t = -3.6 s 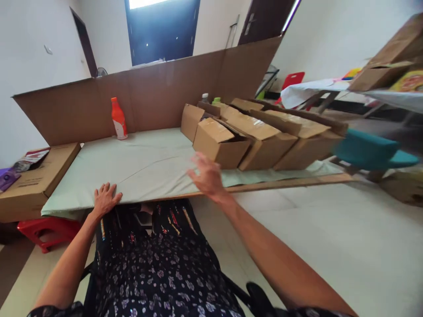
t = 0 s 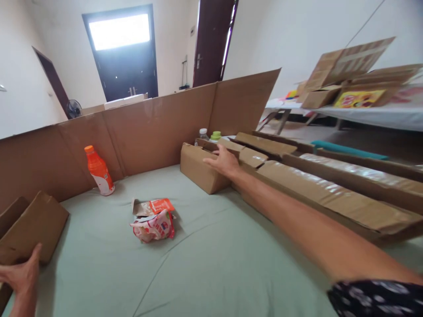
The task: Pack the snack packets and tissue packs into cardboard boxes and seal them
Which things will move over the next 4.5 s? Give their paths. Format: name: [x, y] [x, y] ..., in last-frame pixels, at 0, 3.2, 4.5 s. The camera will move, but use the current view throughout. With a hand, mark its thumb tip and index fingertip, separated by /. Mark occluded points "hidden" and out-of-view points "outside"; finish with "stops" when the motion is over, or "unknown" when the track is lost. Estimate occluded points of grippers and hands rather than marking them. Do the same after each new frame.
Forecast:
small cardboard box: [32, 231] [8, 302] [8, 302]
small cardboard box: [205, 167] [43, 221] [43, 221]
cardboard box with torn flap: [324, 201] [283, 296] outside
purple tissue pack: hidden [318, 297] outside
left hand: [46, 241]/outside outside/[165, 279] outside/[158, 284]
right hand: [205, 161]/[209, 151] outside outside/[247, 308]

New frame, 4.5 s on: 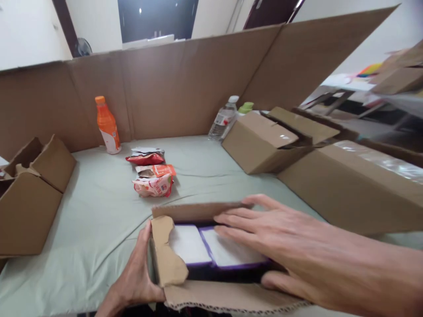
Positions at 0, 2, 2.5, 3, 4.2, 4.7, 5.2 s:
cardboard box with torn flap: [218, 257] hidden [175, 252] [163, 259] hidden [69, 169] [72, 152]
pink snack packet: [153, 186] [153, 186] [146, 168] [154, 188] stops
orange and brown snack packet: [156, 171] [156, 171] [154, 161] [154, 166] stops
purple tissue pack: [235, 247] [121, 159] stops
purple tissue pack: [190, 246] [190, 246] [190, 246] [145, 255] [138, 143] [137, 136] [137, 136]
right hand: [255, 261]/[216, 238] [155, 191]/[161, 199] [151, 189]/[138, 180] [168, 260]/[146, 252] [140, 144]/[138, 138] [211, 158]/[207, 151] [258, 121]/[261, 124]

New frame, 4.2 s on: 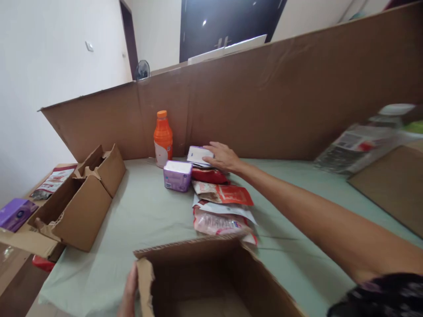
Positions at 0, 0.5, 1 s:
cardboard box with torn flap: hidden [127, 174] [132, 158]
taped cardboard box: [393, 189] [393, 189] outside
purple tissue pack: [200, 157] [199, 148] [199, 148]
right hand: [204, 159]/[201, 150] [362, 205]/[345, 190] outside

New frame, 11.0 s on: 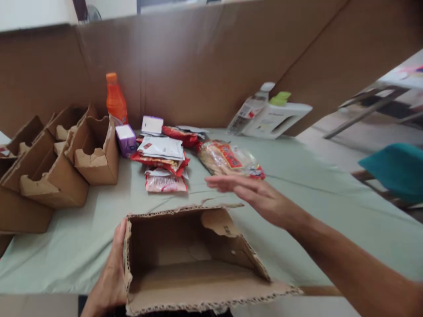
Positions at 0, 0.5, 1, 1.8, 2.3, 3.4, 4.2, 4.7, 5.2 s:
cardboard box with barcode flap: [195, 260] [181, 244] [170, 231] [166, 217] [162, 223] [162, 236] [180, 254] [179, 255] [182, 265]
large red snack packet: [161, 161] [161, 161] [161, 161] [152, 159] [196, 133] [169, 221] [187, 264] [186, 265] [181, 264]
white sachet with red marks: [163, 146] [163, 146] [157, 143] [182, 148] [182, 148] [182, 148] [176, 147] [197, 128] [157, 225]
right hand: [226, 185]/[206, 180] [206, 213]/[184, 200] [167, 148]/[166, 144] [169, 165]/[165, 163] [262, 152]/[244, 146] [193, 225]/[192, 235] [194, 160]/[185, 156] [205, 135]/[196, 141] [201, 249]/[193, 256]

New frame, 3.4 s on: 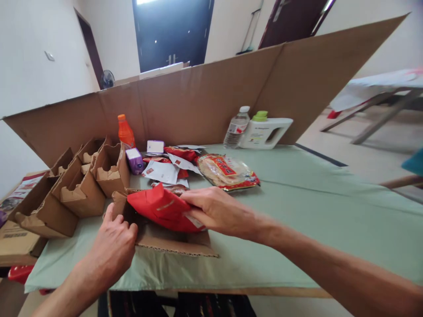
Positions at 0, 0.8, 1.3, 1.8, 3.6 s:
cardboard box with barcode flap: [165, 227] [180, 242] [181, 245] [182, 250] [184, 243]
large red snack packet: [165, 209] [186, 248] [186, 251] [181, 247] [184, 251]
white sachet with red marks: [184, 164] [178, 162] [194, 146] [166, 230] [171, 233]
left hand: [129, 241]/[135, 245] [151, 262]/[154, 259] [158, 263]/[157, 259] [150, 261]/[158, 261] [155, 257]/[151, 260]
right hand: [182, 209]/[182, 217] [187, 169]/[181, 167] [193, 150]/[188, 155] [195, 235]/[190, 241] unknown

